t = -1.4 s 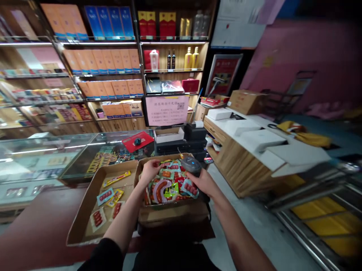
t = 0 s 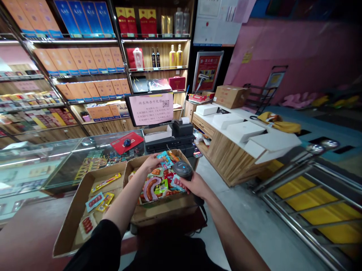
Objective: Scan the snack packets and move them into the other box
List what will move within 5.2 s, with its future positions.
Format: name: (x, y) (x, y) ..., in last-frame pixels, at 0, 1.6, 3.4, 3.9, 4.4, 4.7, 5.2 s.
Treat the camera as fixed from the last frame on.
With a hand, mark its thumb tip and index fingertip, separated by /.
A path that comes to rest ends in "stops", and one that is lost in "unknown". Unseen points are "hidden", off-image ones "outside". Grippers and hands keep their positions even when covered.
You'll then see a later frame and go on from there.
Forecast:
black barcode scanner: hidden (168, 165) hidden hidden (178, 168) (174, 166) (178, 168)
blue snack packet: (165, 159) hidden (109, 206) stops
blue snack packet: hidden hidden (162, 161) (163, 163) (149, 162) (104, 178) (96, 198)
left hand: (168, 159)/(164, 157) (92, 183)/(94, 185) (161, 160)/(156, 160) (161, 162)/(156, 160) (147, 161)/(142, 161) (102, 176)/(99, 176) (132, 169)/(129, 167)

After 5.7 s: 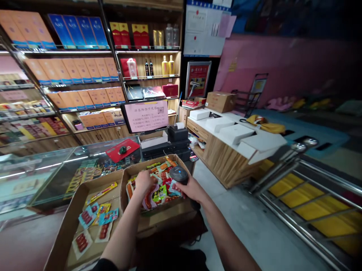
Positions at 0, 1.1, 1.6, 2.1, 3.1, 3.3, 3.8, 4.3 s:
black barcode scanner: (179, 175) hidden (175, 176) (172, 171) (179, 170) (181, 172) (181, 173) (168, 175)
green snack packet: (153, 181) (158, 165) (159, 165) (120, 176) hidden hidden hidden hidden
left hand: (156, 180)/(153, 175) (159, 165)/(154, 165) (161, 167)/(156, 166) (122, 176)/(118, 177) (156, 169)/(156, 166) (158, 167)/(159, 165) (157, 166)/(159, 168) (147, 168)/(144, 167)

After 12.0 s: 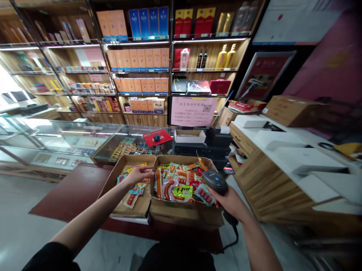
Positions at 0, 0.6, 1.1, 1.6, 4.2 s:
black barcode scanner: (214, 181) (222, 183) (220, 183) (206, 183) (219, 180)
green snack packet: hidden hidden (194, 162) (189, 168) hidden
left hand: (155, 174)/(154, 169) (195, 172)/(195, 165) (194, 167)/(194, 164) (190, 167)/(184, 164) unknown
right hand: (209, 189)/(212, 195) (217, 192)/(219, 191) (215, 192)/(216, 189) (203, 193)/(203, 191) (214, 189)/(214, 185)

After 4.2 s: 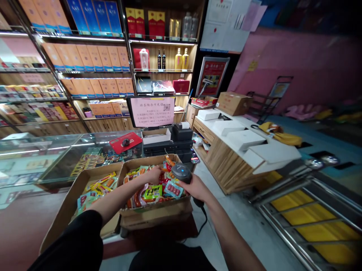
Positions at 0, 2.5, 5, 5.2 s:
black barcode scanner: (182, 172) (172, 171) (168, 175) (167, 175)
right hand: (178, 183)/(178, 178) (169, 180)/(171, 180) (165, 187)/(164, 179) (164, 186)/(164, 181)

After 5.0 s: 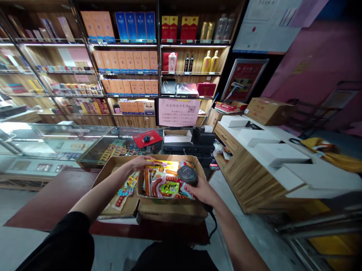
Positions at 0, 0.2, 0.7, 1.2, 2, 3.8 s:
black barcode scanner: (187, 175) (186, 174) (185, 171) (201, 174) (214, 182) hidden
orange sausage stick packet: (166, 163) (161, 163) (116, 172) (107, 204) hidden hidden
left hand: (156, 164)/(155, 162) (152, 164)/(151, 162) (112, 172)/(109, 171) (148, 168)/(144, 166) (192, 172)/(195, 169) (158, 164)/(154, 162)
right hand: (184, 185)/(182, 178) (183, 184)/(183, 179) (179, 180)/(183, 182) (195, 183)/(198, 184) (208, 190)/(211, 190) unknown

